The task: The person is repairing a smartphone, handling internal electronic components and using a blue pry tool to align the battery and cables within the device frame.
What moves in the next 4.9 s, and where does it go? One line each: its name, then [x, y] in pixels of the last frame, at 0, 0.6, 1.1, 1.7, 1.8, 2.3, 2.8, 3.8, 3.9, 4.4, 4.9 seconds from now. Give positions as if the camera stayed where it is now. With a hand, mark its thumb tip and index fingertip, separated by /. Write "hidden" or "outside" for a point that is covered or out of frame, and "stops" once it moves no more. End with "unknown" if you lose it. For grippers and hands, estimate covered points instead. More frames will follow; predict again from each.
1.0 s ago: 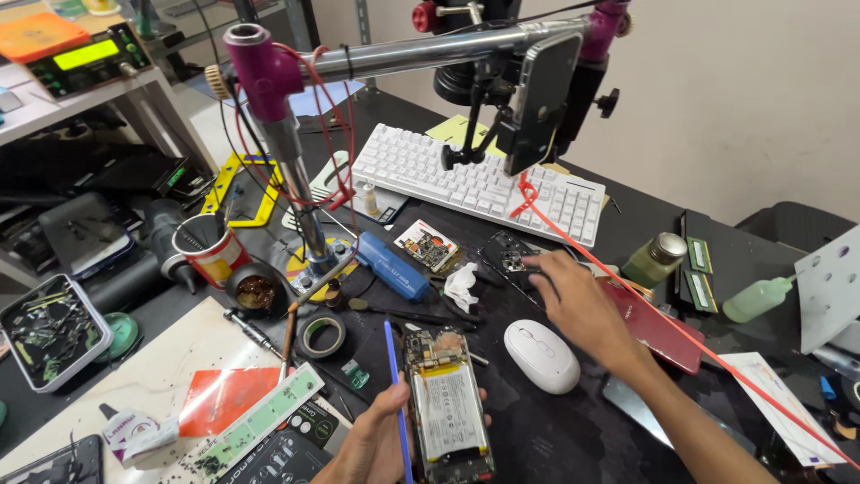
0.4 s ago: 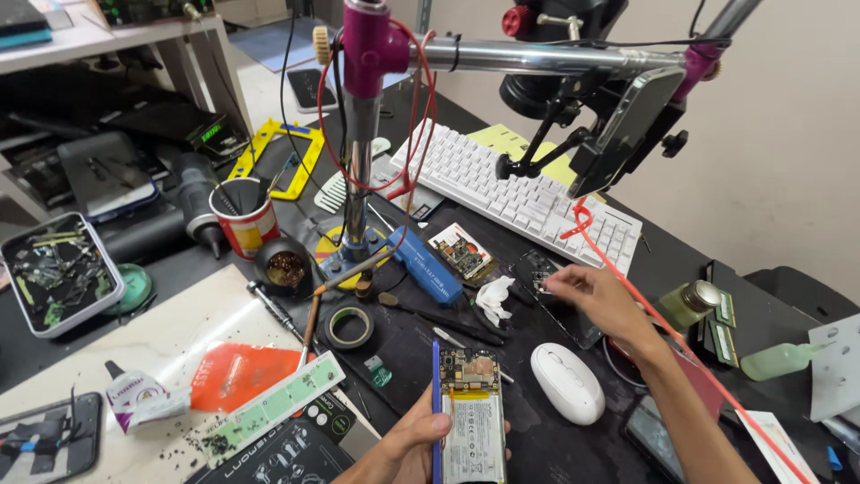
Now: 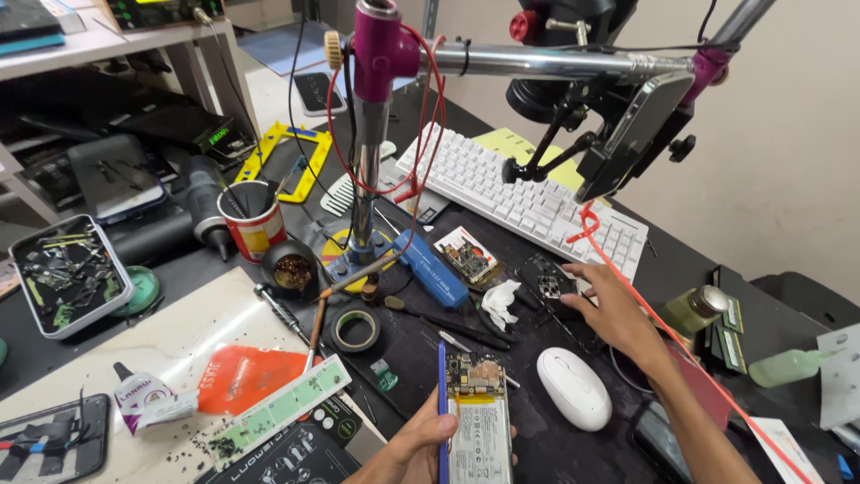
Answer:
opened smartphone with blue casing: [476, 423] [476, 421] [464, 407] [471, 403] [466, 407] [483, 422] [483, 427] [465, 414] [460, 408] [459, 405] [470, 406]
black motherboard cover plate: [552, 281] [564, 292] [574, 315] [515, 367] [513, 368] [486, 371] [481, 373] [458, 365] [453, 359] [451, 355] [466, 365]
left hand: [452, 409]/[482, 375] [453, 407]/[484, 373] [437, 413]/[473, 367] [446, 401]/[465, 362] [442, 405]/[465, 361] [457, 420]/[481, 376] [459, 425]/[480, 374] [426, 379]/[478, 385] [423, 378]/[473, 384] [423, 374]/[466, 385] [438, 380]/[466, 393]
right hand: [564, 298]/[568, 270] [561, 312]/[573, 287] [565, 327]/[566, 310] [535, 366]/[531, 349] [535, 369]/[530, 351] [517, 369]/[510, 361] [503, 374]/[504, 355] [491, 463]/[504, 380] [492, 459]/[499, 389] [495, 463]/[469, 447] [490, 449]/[475, 435]

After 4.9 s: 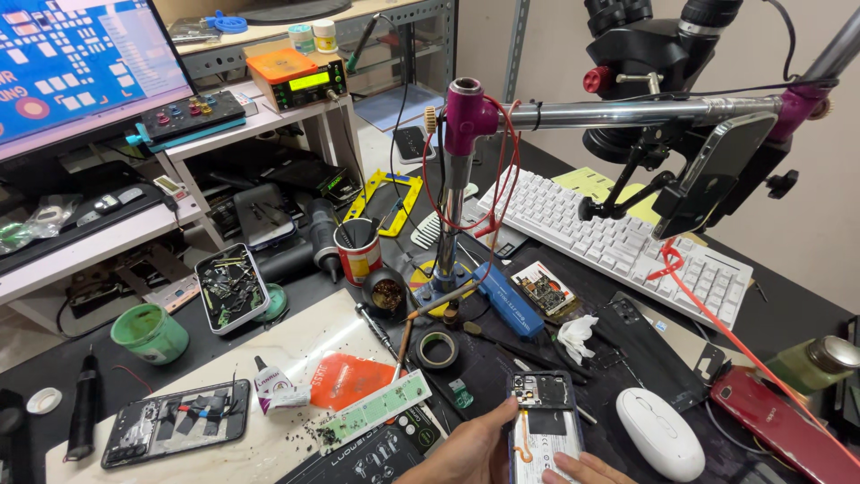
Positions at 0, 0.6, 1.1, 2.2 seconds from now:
opened smartphone with blue casing: [546, 433] [573, 420] [567, 429] [568, 425]
black motherboard cover plate: [542, 391] [571, 373] [561, 385] hidden
left hand: [513, 401]/[541, 417] [504, 422]/[524, 386] [557, 456]/[571, 429] [538, 427]/[544, 375]
right hand: [567, 483]/[551, 465] [601, 480]/[583, 464] [610, 476]/[590, 452] [592, 454]/[596, 427]

